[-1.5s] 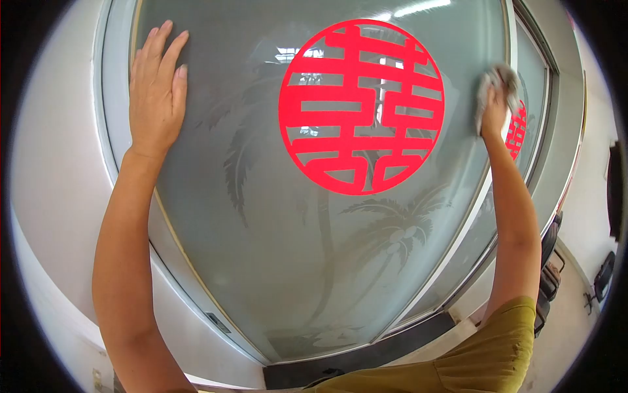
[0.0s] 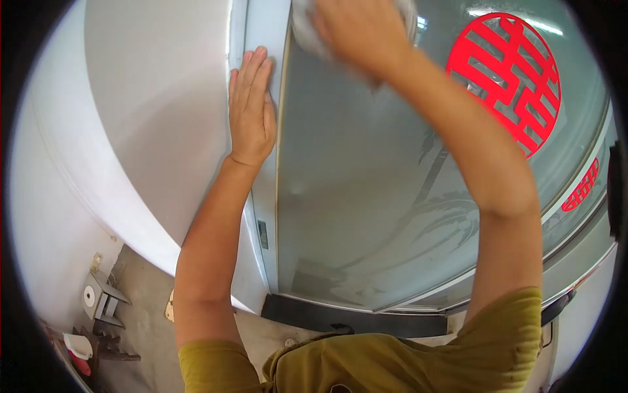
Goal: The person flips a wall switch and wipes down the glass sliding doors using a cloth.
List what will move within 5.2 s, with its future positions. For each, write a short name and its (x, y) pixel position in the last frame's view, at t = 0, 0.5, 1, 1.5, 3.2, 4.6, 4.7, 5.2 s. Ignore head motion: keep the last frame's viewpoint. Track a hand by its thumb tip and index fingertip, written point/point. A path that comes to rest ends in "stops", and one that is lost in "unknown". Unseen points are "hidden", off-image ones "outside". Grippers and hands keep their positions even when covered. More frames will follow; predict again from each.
light gray cleaning cloth: (339, 25) outside (312, 173) hidden (559, 123) (526, 111) (540, 122) (455, 153)
left hand: (264, 94)/(271, 60) (263, 100)/(257, 58) (248, 161)/(236, 126) unknown
right hand: (325, 32)/(324, 15) outside (317, 193)/(314, 183) unknown

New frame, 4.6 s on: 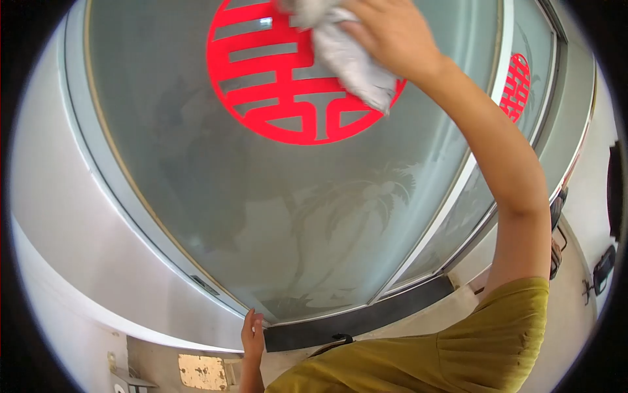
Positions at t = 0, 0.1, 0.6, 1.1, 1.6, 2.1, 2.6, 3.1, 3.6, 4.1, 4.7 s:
light gray cleaning cloth: (348, 51) (383, 51) (281, 151) (264, 270) (405, 136) (409, 229) (397, 224) (452, 143) (413, 234) (451, 152) (389, 188)
left hand: (257, 320)/(252, 310) (251, 328)/(247, 318) (270, 317)/(268, 307) (291, 289)/(283, 273) (395, 138)/(418, 107) (406, 234)/(420, 217) (386, 204)/(377, 195) (467, 129)/(467, 102) (422, 234)/(418, 225) (462, 145)/(463, 125) (403, 187)/(377, 187)
right hand: (347, 28)/(341, 11) (380, 40)/(376, 21) (296, 171)/(292, 162) (293, 295)/(278, 277) (393, 297)/(387, 297) (418, 307)/(414, 307) (412, 332)/(409, 332) (419, 316)/(416, 317) (456, 294)/(453, 295) (440, 287)/(437, 289) (456, 287)/(453, 289)

